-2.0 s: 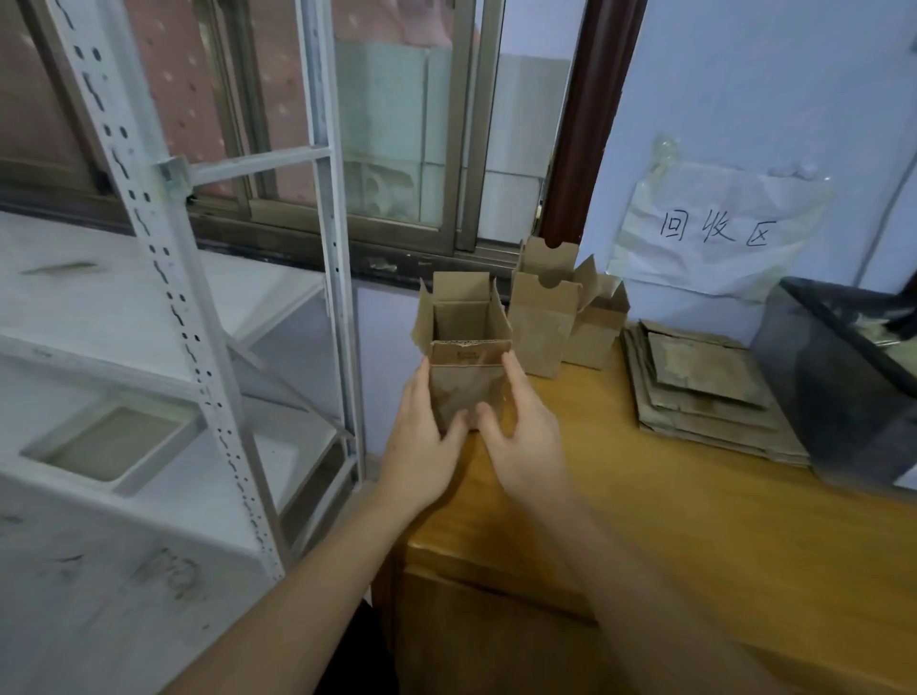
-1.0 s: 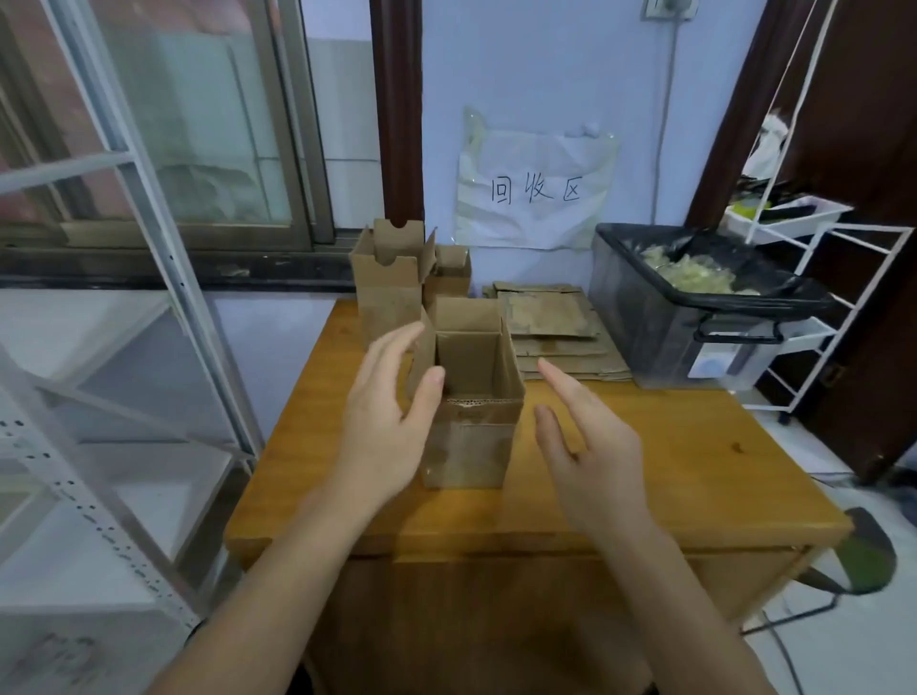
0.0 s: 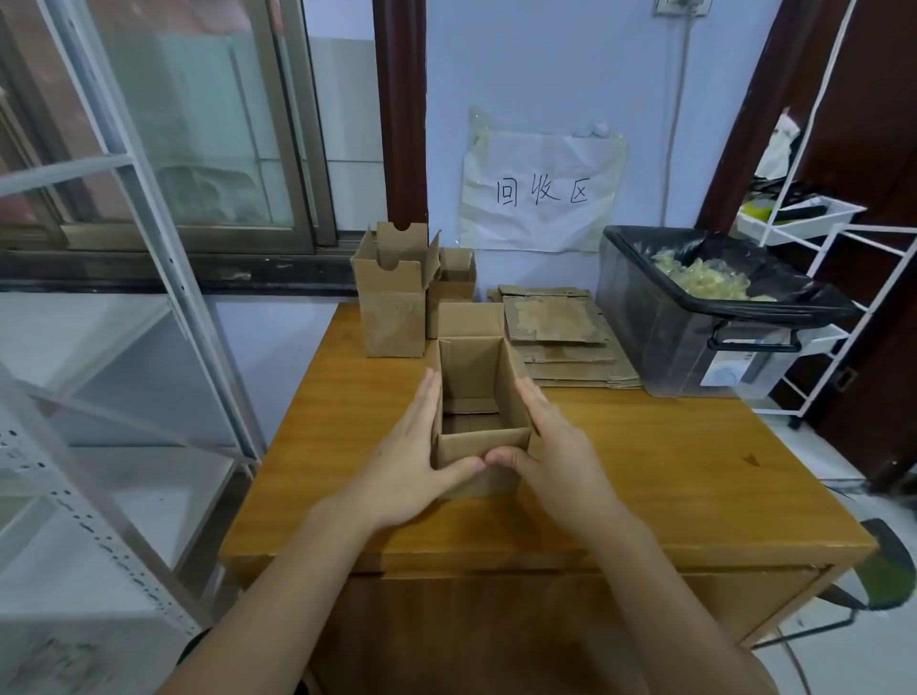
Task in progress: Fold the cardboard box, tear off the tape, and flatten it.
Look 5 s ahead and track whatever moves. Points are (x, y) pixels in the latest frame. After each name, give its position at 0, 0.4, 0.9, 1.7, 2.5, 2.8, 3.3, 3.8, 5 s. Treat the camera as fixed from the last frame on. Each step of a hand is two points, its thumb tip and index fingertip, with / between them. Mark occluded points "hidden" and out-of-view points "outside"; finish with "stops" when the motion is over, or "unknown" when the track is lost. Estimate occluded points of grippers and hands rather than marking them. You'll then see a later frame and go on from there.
small taped brown cardboard box: (477, 406) (481, 403) (491, 418) (481, 418) (484, 396) (502, 397) (461, 449) (474, 434) (485, 438)
left hand: (490, 461)/(440, 360) (506, 490)/(450, 379) (499, 417)/(496, 352) (453, 418)/(414, 363) (446, 482)/(406, 386) (462, 487)/(427, 369) (460, 475)/(425, 410) (463, 502)/(453, 428) (494, 478)/(466, 415)
right hand: (487, 448)/(517, 367) (524, 450)/(543, 380) (495, 460)/(547, 364) (531, 441)/(578, 387) (534, 484)/(573, 386) (582, 394)/(617, 357) (503, 431)/(510, 390) (480, 487)/(488, 423) (488, 504)/(508, 415)

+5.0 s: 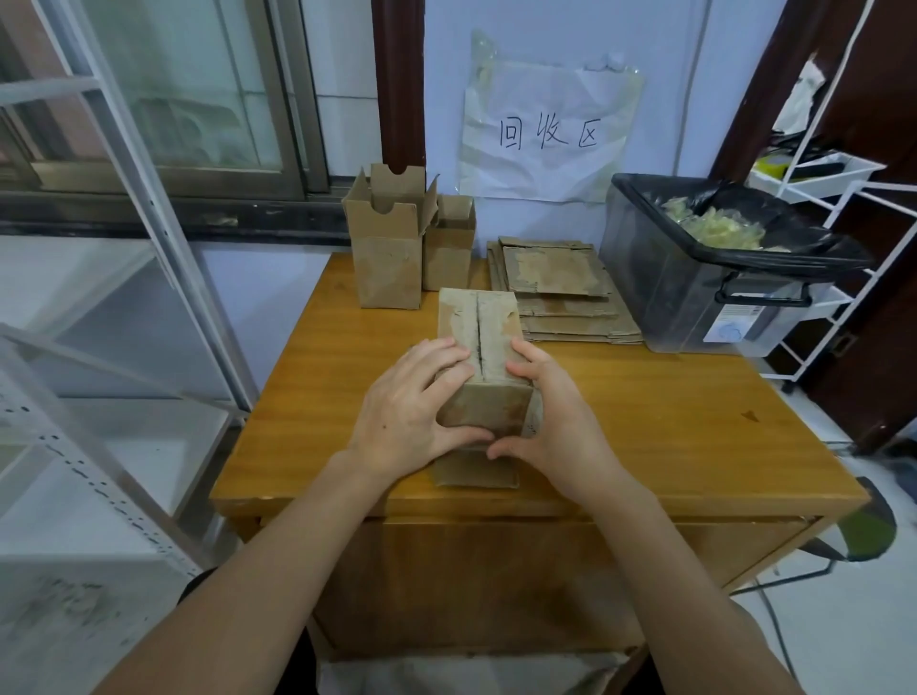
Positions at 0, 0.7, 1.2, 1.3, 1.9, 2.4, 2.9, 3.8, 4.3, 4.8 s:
left hand: (489, 427)/(463, 363) (487, 438)/(465, 361) (483, 402)/(465, 362) (488, 411)/(466, 361) (488, 417)/(470, 357) (474, 395)/(469, 360) (467, 412)/(457, 354) (478, 401)/(465, 365) (464, 385)/(470, 345) (462, 403)/(460, 345)
right hand: (483, 452)/(506, 364) (489, 421)/(504, 364) (486, 411)/(508, 365) (493, 406)/(508, 365) (491, 409)/(505, 361) (499, 424)/(506, 358) (483, 416)/(472, 370) (497, 410)/(499, 371) (500, 406)/(499, 374) (483, 414)/(490, 372)

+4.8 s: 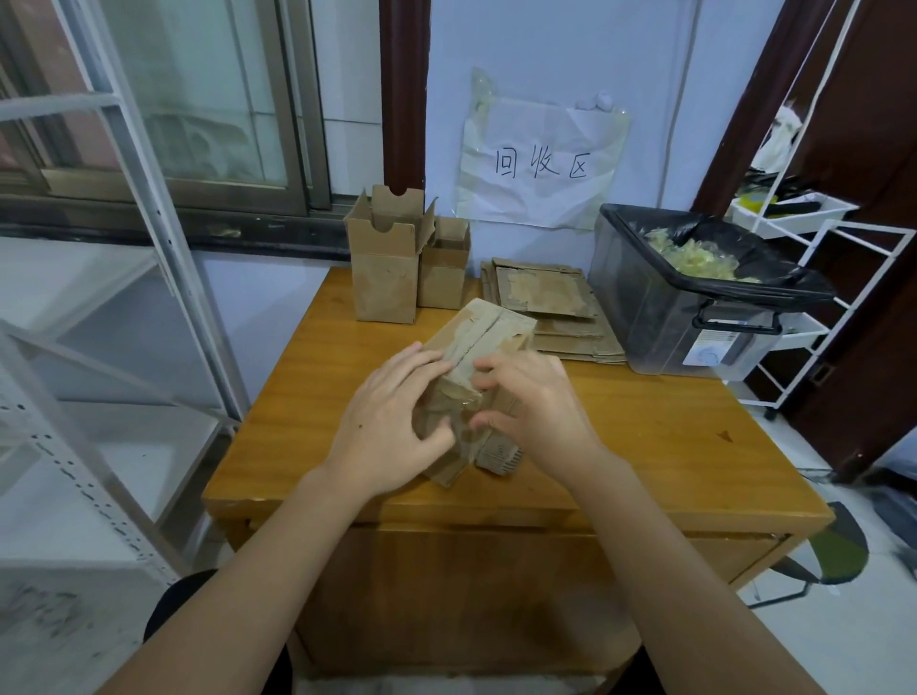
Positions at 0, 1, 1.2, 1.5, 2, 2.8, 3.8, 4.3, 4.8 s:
small taped brown cardboard box: (474, 390) (452, 397) (454, 398) (456, 400) (456, 398) (454, 398) (446, 404) stops
left hand: (451, 413)/(451, 358) (425, 412)/(417, 353) (420, 415)/(413, 351) (424, 439)/(410, 371) (411, 405)/(407, 371) (402, 381)/(408, 370) (425, 441)/(427, 401) (431, 416)/(439, 405) (441, 451)/(443, 400)
right hand: (471, 425)/(479, 385) (415, 432)/(416, 375) (428, 431)/(414, 375) (438, 416)/(421, 375) (430, 421)/(424, 384) (426, 417)/(423, 384) (405, 484)/(431, 399) (423, 455)/(449, 406) (451, 471)/(456, 388)

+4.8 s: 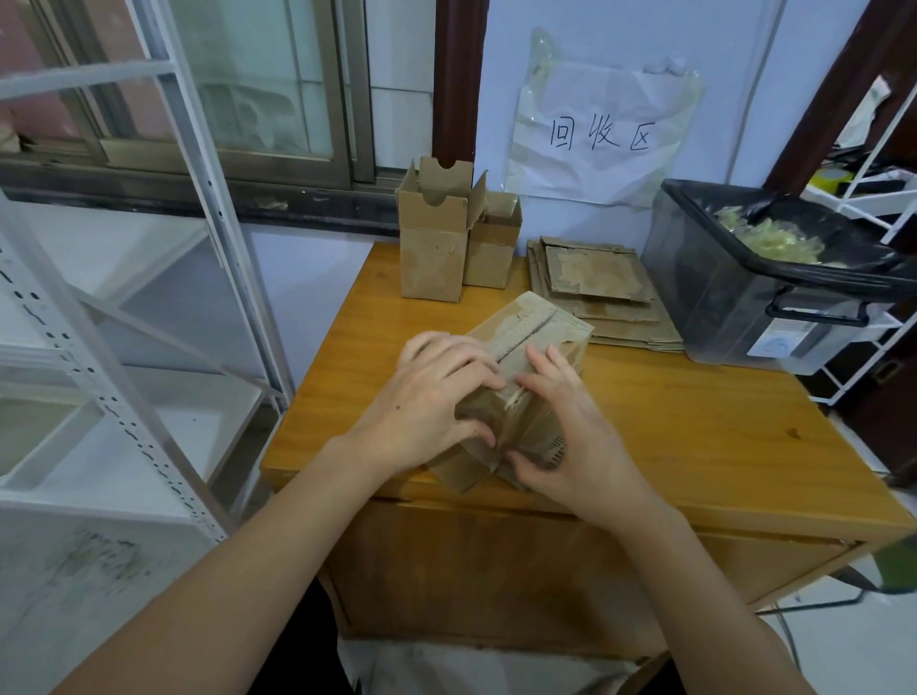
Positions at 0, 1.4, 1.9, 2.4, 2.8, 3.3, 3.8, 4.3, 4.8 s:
left hand: (495, 435)/(499, 382) (534, 392)/(502, 387) (496, 390)/(498, 379) (493, 394)/(501, 377) (475, 381)/(499, 372) (482, 385)/(502, 370) (484, 381)/(503, 372) (477, 384)/(497, 362) (513, 432)/(491, 361)
right hand: (506, 455)/(514, 371) (510, 443)/(521, 371) (513, 439)/(521, 370) (487, 427)/(520, 365) (490, 400)/(515, 367) (506, 413)/(516, 360) (504, 427)/(506, 372) (517, 394)/(506, 349) (521, 373)/(512, 374)

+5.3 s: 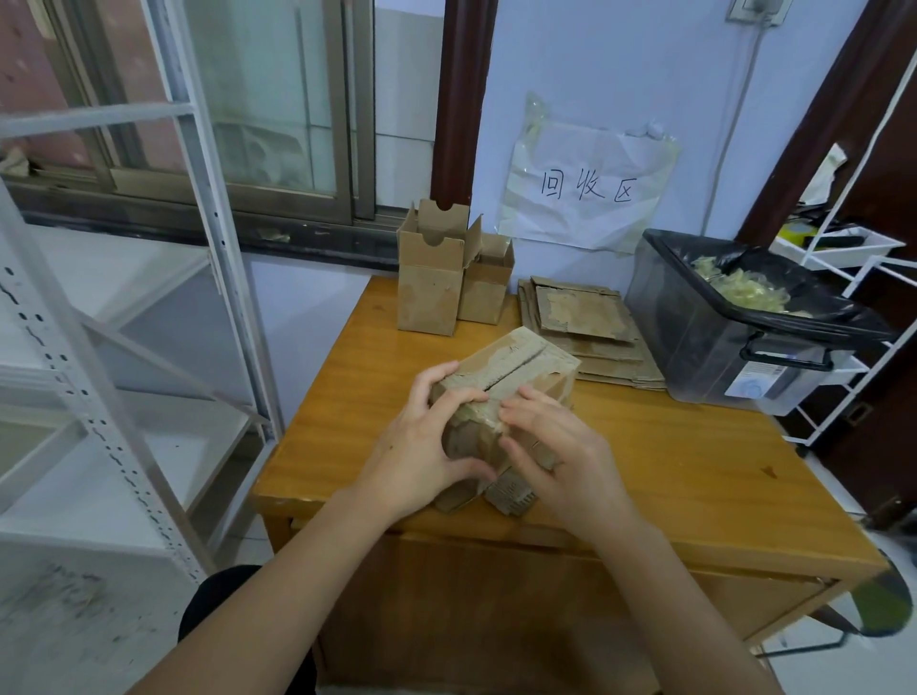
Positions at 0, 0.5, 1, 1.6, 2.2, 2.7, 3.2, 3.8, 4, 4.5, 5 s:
small taped brown cardboard box: (502, 416) (487, 419) (480, 411) (481, 409) (483, 406) (474, 408) stops
left hand: (498, 471)/(485, 394) (467, 459)/(468, 401) (501, 445)/(479, 407) (510, 424)/(486, 409) (503, 411)/(499, 393) (492, 463)/(506, 386) (494, 455)/(502, 384) (480, 459)/(498, 382) stops
right hand: (503, 444)/(501, 409) (514, 451)/(549, 362) (496, 460)/(556, 375) (501, 446)/(523, 414) (507, 444)/(559, 370) (501, 467)/(520, 397) (503, 429)/(522, 398) (503, 429)/(519, 397) (505, 433)/(522, 392) (510, 429)/(516, 395) (484, 468)/(516, 392)

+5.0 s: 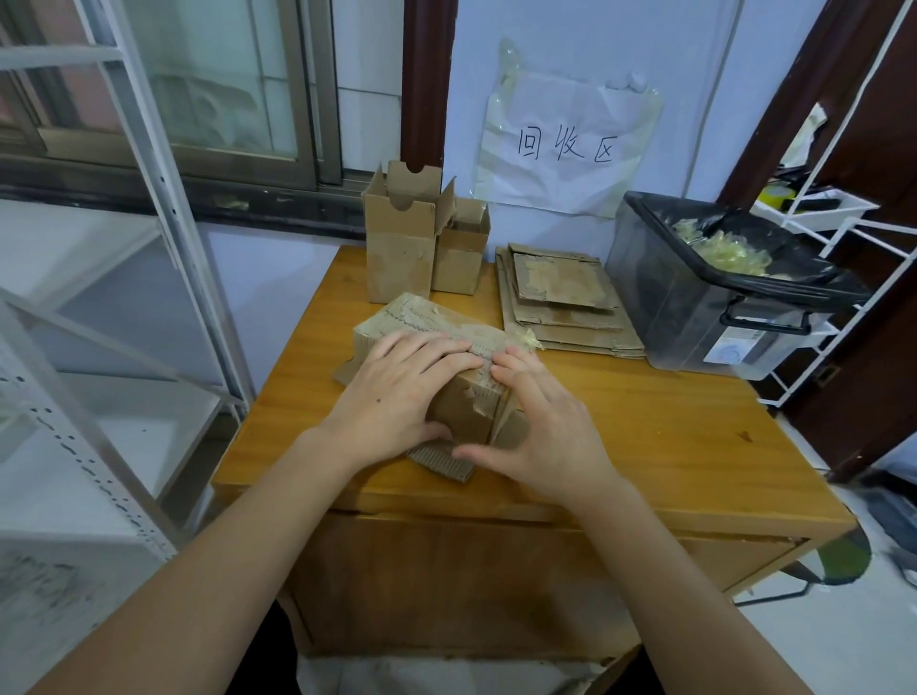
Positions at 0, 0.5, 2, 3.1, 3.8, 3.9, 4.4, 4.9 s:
left hand: (456, 435)/(475, 352) (457, 439)/(476, 351) (480, 458)/(456, 331) (475, 455)/(457, 336) stops
right hand: (458, 446)/(492, 365) (494, 404)/(492, 362) (463, 417)/(486, 375) (495, 386)/(488, 372) (453, 431)/(487, 377) (457, 424)/(489, 377) (480, 376)/(490, 381) (471, 422)/(478, 369)

